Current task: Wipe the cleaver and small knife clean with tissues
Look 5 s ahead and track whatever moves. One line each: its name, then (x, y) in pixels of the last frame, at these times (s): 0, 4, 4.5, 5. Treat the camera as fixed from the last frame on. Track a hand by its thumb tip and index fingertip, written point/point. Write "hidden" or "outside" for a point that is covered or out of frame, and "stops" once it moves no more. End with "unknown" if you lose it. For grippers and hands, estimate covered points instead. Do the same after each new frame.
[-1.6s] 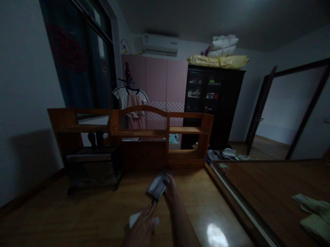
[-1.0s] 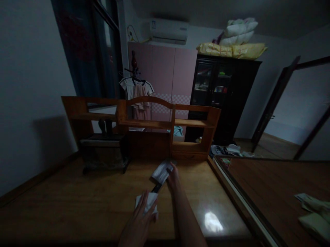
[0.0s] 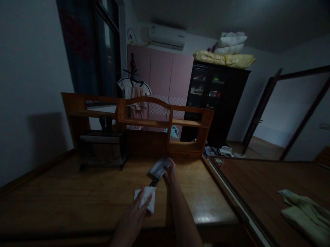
white tissue: (145, 198) (155, 184) (147, 190) (147, 190)
left hand: (142, 208)/(152, 195) (150, 192)/(158, 183) (142, 205)/(151, 188) (141, 203)/(150, 188)

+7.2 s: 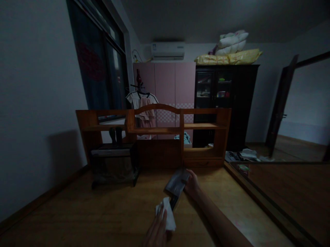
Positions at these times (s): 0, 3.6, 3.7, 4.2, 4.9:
white tissue: (166, 214) (170, 209) (167, 212) (175, 198) (161, 217)
left hand: (160, 229)/(169, 213) (169, 223)/(175, 205) (165, 228)/(170, 211) (171, 212)/(179, 195) (159, 233)/(169, 217)

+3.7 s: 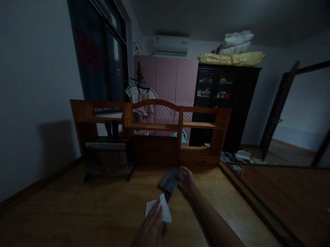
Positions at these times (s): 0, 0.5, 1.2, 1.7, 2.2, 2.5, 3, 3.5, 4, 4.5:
steel cleaver with black handle: (170, 182) (170, 178) (170, 182) (176, 175) (178, 187) (188, 185) stops
white tissue: (159, 209) (168, 196) (153, 213) (169, 195) (168, 212) (168, 221) (178, 195) (162, 220) (173, 201) (171, 206)
left hand: (157, 225)/(163, 208) (163, 209)/(173, 193) (150, 230)/(161, 214) (170, 203)/(174, 191) (161, 229)/(174, 208) (167, 235)/(175, 216) (178, 207)/(184, 194) (159, 238)/(167, 221) (170, 221)/(178, 203) (164, 229)/(174, 205)
right hand: (180, 168)/(178, 170) (180, 168)/(179, 170) (180, 168)/(179, 169) (192, 164)/(182, 165) (192, 165)/(188, 174) (186, 166)/(186, 172) (186, 166)/(186, 171) (188, 166)/(185, 170) (189, 169)/(185, 172) (189, 170)/(185, 171)

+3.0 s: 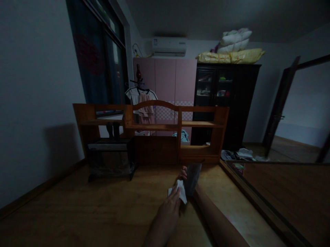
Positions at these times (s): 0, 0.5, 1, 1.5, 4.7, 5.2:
white tissue: (178, 192) (163, 216) (173, 198) (172, 202) hidden (179, 210)
left hand: (178, 203)/(184, 190) (160, 232)/(168, 217) (171, 216)/(179, 199) (166, 224)/(175, 201) unknown

